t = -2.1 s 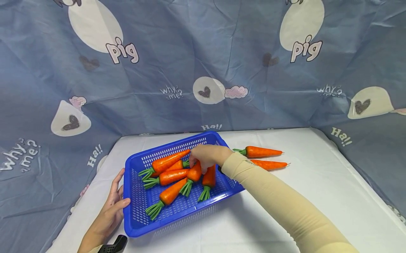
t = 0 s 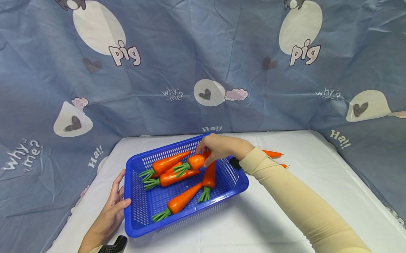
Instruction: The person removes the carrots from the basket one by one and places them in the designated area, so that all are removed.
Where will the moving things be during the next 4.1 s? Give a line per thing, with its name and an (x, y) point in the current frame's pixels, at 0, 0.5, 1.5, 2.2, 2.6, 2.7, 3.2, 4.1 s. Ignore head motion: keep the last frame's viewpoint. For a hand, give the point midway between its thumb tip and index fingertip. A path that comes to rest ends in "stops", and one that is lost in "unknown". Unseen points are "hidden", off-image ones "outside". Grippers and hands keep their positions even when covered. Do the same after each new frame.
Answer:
orange toy carrot with green top: (197, 161) (205, 158) (222, 153) (236, 152) (243, 154) (245, 154) (253, 156) (262, 156)
right hand: (196, 161) (204, 158) (220, 154) (233, 154) (240, 155) (243, 156) (249, 158) (258, 158)

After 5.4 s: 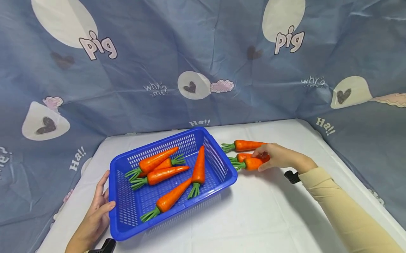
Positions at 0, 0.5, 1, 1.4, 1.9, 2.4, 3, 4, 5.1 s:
orange toy carrot with green top: (254, 164) (253, 167) (253, 172) (252, 172) stops
right hand: (251, 165) (250, 169) (249, 173) (249, 173) (250, 172) (251, 172) (250, 172) (239, 157) (206, 156)

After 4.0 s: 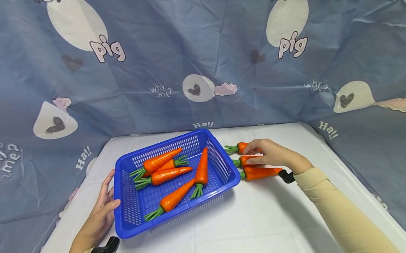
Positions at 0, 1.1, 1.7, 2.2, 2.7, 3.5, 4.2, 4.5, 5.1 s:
orange toy carrot with green top: (202, 171) (202, 171) (202, 171) (202, 171) (202, 171) (201, 173) (199, 175) (197, 177) (190, 173)
right hand: (242, 159) (209, 157) (200, 159) (196, 161) (193, 163) (196, 165) (196, 168) (195, 170) (189, 170)

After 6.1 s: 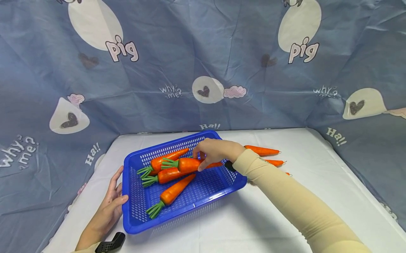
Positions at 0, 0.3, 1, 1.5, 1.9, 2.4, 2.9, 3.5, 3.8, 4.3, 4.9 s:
orange toy carrot with green top: (192, 165) (193, 164) (197, 162) (203, 159) (208, 159) (215, 159) (223, 160) (229, 161) (233, 162) (240, 163) (249, 166)
right hand: (193, 166) (194, 165) (198, 164) (206, 162) (211, 161) (216, 161) (224, 163) (231, 164) (234, 164) (241, 166) (250, 168)

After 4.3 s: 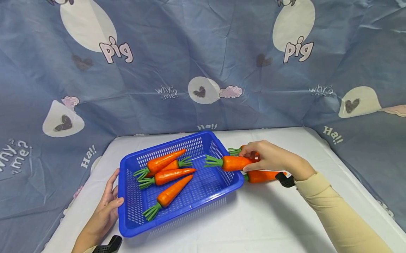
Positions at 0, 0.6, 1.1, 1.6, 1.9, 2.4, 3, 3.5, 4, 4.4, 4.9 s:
orange toy carrot with green top: (237, 164) (247, 167) (258, 168) (267, 174) (272, 175) (281, 179) (278, 180) (277, 182) (278, 188) (276, 192) (275, 195)
right hand: (237, 166) (246, 168) (255, 170) (262, 173) (268, 177) (276, 181) (274, 183) (271, 184) (272, 190) (269, 194) (268, 196)

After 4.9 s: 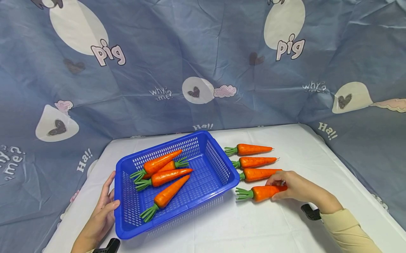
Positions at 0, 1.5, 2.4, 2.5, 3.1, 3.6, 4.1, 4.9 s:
right hand: (264, 194) (264, 191) (241, 170) (236, 168) (200, 160) (176, 160) (168, 159) (156, 158)

